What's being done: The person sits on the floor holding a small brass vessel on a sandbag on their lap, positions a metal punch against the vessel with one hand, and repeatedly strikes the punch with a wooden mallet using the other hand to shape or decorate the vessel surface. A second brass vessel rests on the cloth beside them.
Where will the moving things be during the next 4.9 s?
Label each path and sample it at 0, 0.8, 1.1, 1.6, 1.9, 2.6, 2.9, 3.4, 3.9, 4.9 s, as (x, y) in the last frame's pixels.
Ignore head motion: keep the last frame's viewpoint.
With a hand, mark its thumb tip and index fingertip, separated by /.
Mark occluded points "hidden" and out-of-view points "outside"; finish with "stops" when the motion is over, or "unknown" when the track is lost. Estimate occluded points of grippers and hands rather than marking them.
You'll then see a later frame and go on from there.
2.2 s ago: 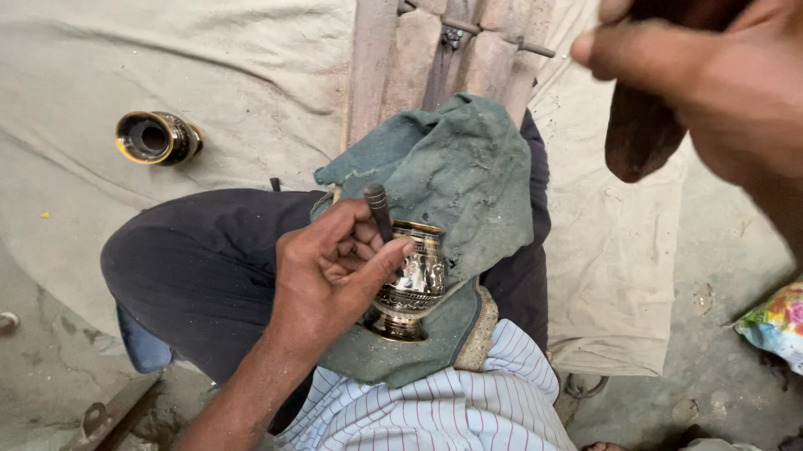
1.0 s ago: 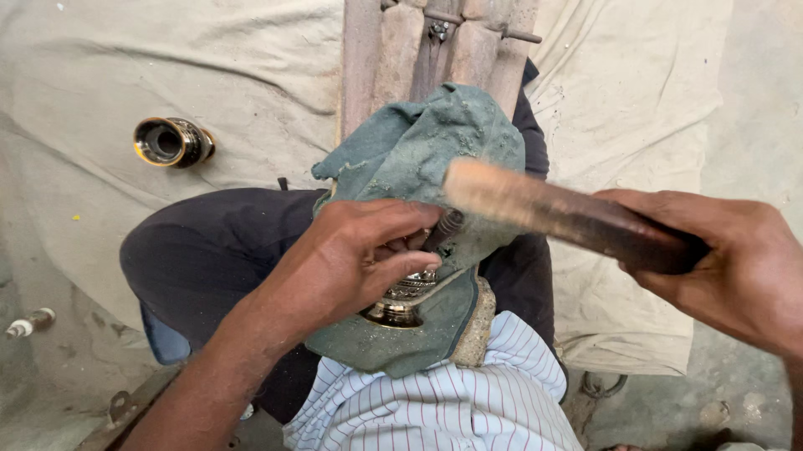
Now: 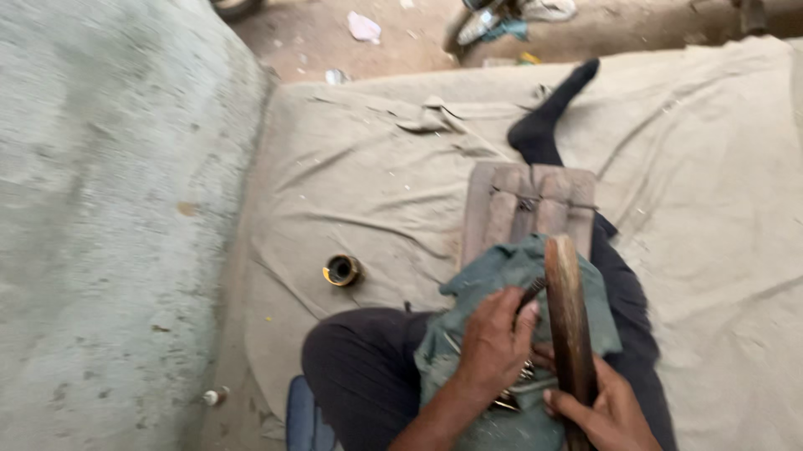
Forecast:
wooden mallet stick: (571, 338) (678, 320) (664, 357) (634, 317) (652, 359) (794, 333) outside (719, 337) outside (750, 391)
dark metal punch: (527, 298) (404, 322) (399, 328) (451, 332) (450, 329) (527, 317) (534, 315) (554, 325) (562, 330) (571, 341)
left hand: (532, 307)/(523, 304) (410, 332)/(403, 327) (393, 340)/(388, 325) (467, 344)/(464, 331) (464, 355)/(462, 327) (524, 345)/(531, 307) (535, 345)/(540, 314) (544, 357)/(564, 311) (552, 359)/(573, 317) (549, 363)/(585, 332)
right hand: (548, 390)/(546, 344) (612, 342)/(635, 311) (616, 366)/(648, 339) (592, 337)/(605, 313) (612, 376)/(628, 352) (686, 408)/(701, 361) (718, 403)/(733, 366) (758, 401)/(741, 351) (785, 424)/(784, 382) outside/(787, 386)

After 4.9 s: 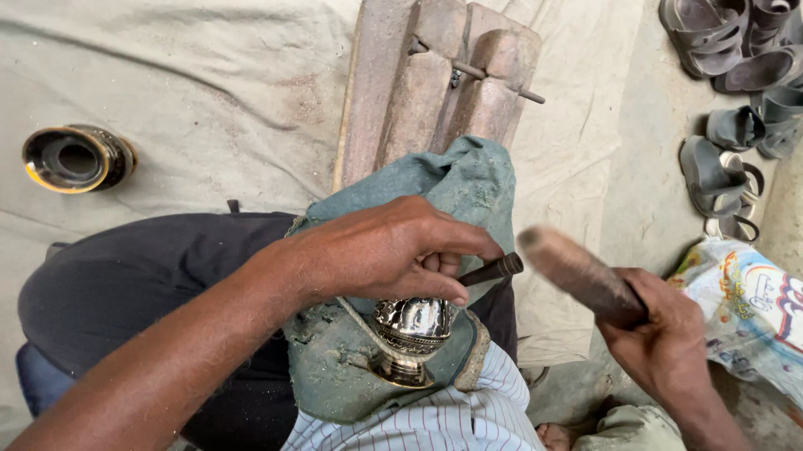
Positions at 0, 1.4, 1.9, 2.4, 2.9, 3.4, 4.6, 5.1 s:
wooden mallet stick: (585, 279) (719, 304) (609, 262) (714, 231) (687, 259) (614, 242) (675, 243) (595, 286)
dark metal punch: (484, 273) (488, 271) (448, 274) (457, 269) (470, 293) (460, 267) (469, 280) (470, 285)
left hand: (462, 304)/(497, 260) (461, 304)/(500, 259) (442, 311)/(458, 249) (447, 310)/(463, 249) (457, 327)/(485, 276) (449, 312)/(468, 252) (455, 315)/(481, 260) (454, 317)/(484, 263)
right hand: (629, 277)/(611, 275) (628, 300)/(669, 289) (559, 312)/(577, 279) (601, 305)/(622, 277) (592, 324)/(608, 288) (609, 307)/(637, 251) (613, 330)/(631, 274) (612, 336)/(629, 268)

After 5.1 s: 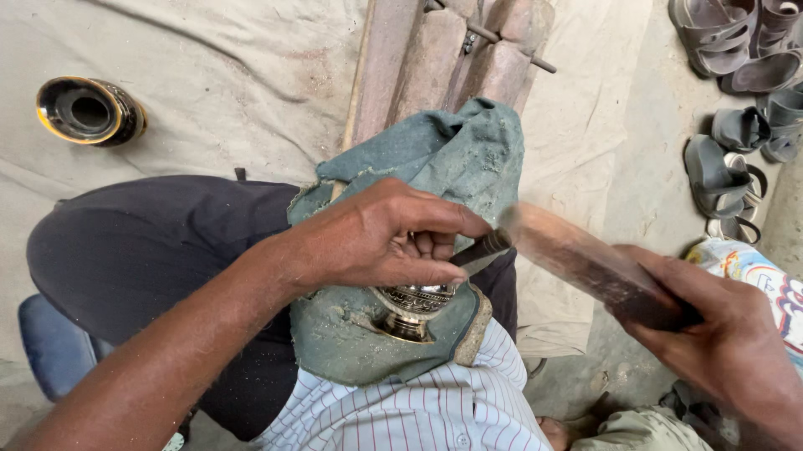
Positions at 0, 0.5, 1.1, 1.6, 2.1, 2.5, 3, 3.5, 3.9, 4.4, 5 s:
wooden mallet stick: (597, 268) (710, 208) (669, 230) (668, 207) (568, 255) (621, 229) (571, 258) (555, 253) (538, 252) (545, 143) (498, 168)
dark metal punch: (474, 252) (461, 230) (475, 257) (467, 240) (464, 240) (464, 244) (464, 250) (455, 253) (395, 202) (394, 207) (397, 210)
left hand: (457, 282)/(489, 231) (453, 270)/(468, 223) (461, 291)/(485, 240) (459, 280)/(477, 230) (453, 273)/(471, 224) (451, 274)/(472, 225) (451, 284)/(475, 234) (447, 281)/(468, 230) (408, 229)/(398, 205) (408, 235)/(392, 220) (411, 234)/(396, 202)
right hand: (612, 317)/(632, 250) (617, 287)/(655, 227) (606, 295)/(627, 239) (600, 286)/(617, 245) (563, 286)/(573, 233) (585, 300)/(590, 251) (589, 312)/(596, 259) (588, 305)/(597, 243) (519, 276)/(524, 241) (580, 200)/(591, 136) (575, 197)/(542, 129)

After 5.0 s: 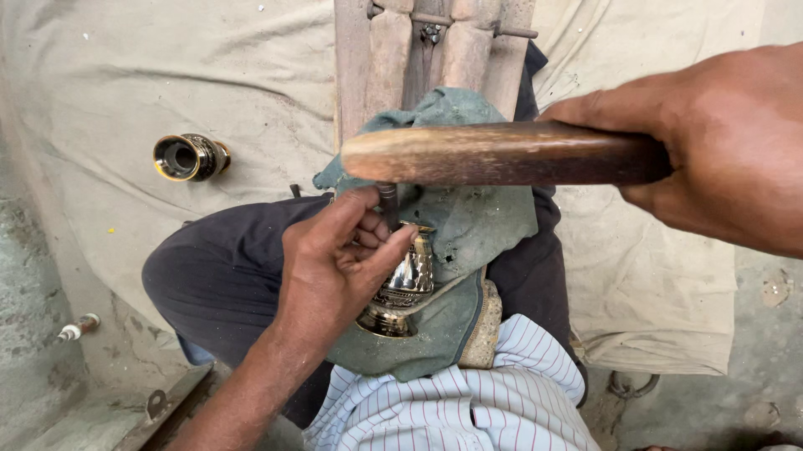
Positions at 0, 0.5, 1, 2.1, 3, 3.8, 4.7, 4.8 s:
wooden mallet stick: (504, 154) (476, 148) (475, 101) (598, 76) (688, 125) (524, 170) (575, 124) (566, 127)
dark metal punch: (390, 210) (391, 203) (393, 202) (392, 214) (421, 200) (435, 200) stops
left hand: (407, 233)/(389, 202) (405, 232)/(390, 198) (407, 234)/(392, 194) (413, 233)/(393, 217) (427, 239)/(422, 192) (431, 241)/(433, 195) (431, 241)/(421, 208) (433, 240)/(431, 198)
right hand: (607, 176)/(549, 102) (570, 177)/(529, 113) (555, 176)/(527, 84) (597, 183)/(564, 119) (619, 190)/(649, 152) (576, 219)/(563, 175) (598, 212)/(597, 175) (602, 210)/(595, 173)

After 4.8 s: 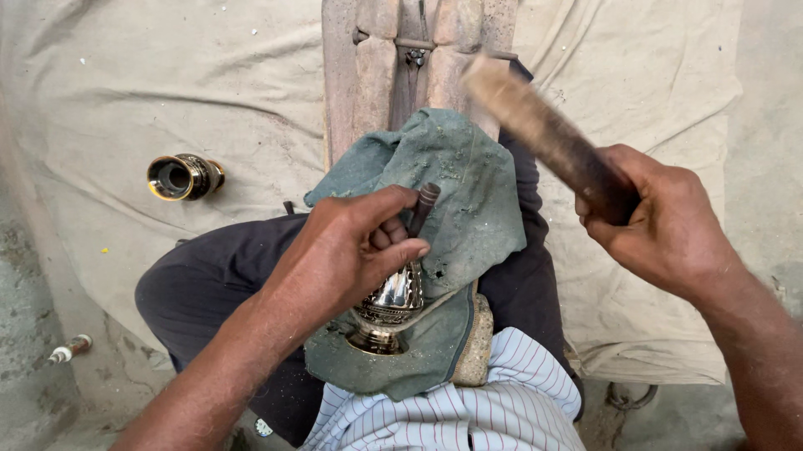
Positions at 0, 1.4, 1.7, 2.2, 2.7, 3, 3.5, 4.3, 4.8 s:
wooden mallet stick: (552, 142) (602, 135) (531, 201) (531, 196) (661, 147) (546, 207) (589, 237) (555, 229) (552, 212)
dark metal punch: (420, 214) (421, 216) (430, 219) (428, 220) (434, 217) (451, 227) (425, 199) (402, 209) (294, 234)
left hand: (424, 255)/(420, 214) (424, 245)/(424, 196) (426, 252)/(430, 204) (421, 254)/(426, 206) (431, 253)/(433, 208) (445, 256)/(455, 211) (426, 236)/(429, 192) (412, 215)/(415, 210) (297, 247)/(282, 223)
right hand: (590, 222)/(581, 186) (572, 214)/(579, 167) (580, 235)/(569, 195) (585, 243)/(569, 203) (579, 223)/(595, 184) (579, 248)/(578, 217) (558, 294)/(564, 261) (519, 259)/(532, 238) (516, 243)/(531, 221)

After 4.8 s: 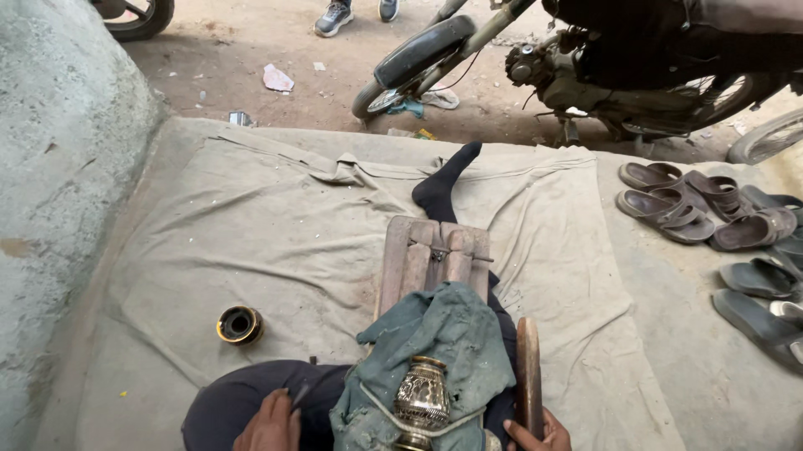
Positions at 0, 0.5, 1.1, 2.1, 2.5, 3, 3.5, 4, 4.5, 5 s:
wooden mallet stick: (529, 388) (533, 407) (621, 337) (550, 315) (505, 348) (521, 332) (513, 376) (526, 372) (554, 364) (601, 354)
dark metal punch: (300, 396) (349, 372) (426, 368) (427, 371) (443, 375) (441, 374) (448, 376) (453, 376) (456, 379) (459, 383)
left hand: (299, 410)/(291, 384) (364, 388)/(364, 366) (435, 397)/(427, 360) (434, 400)/(427, 367) (444, 398)/(439, 357) (442, 401)/(437, 360) (449, 405)/(446, 363) (451, 407)/(452, 361) (452, 412)/(457, 370) (453, 415)/(461, 375)
right hand: (504, 418)/(513, 398) (508, 422)/(514, 410) (564, 414)/(573, 365) (566, 400)/(566, 370) (566, 388)/(547, 356) (561, 401)/(545, 374) (562, 412)/(543, 377) (570, 427)/(558, 400) (560, 421)/(555, 392) (576, 437)/(573, 408)

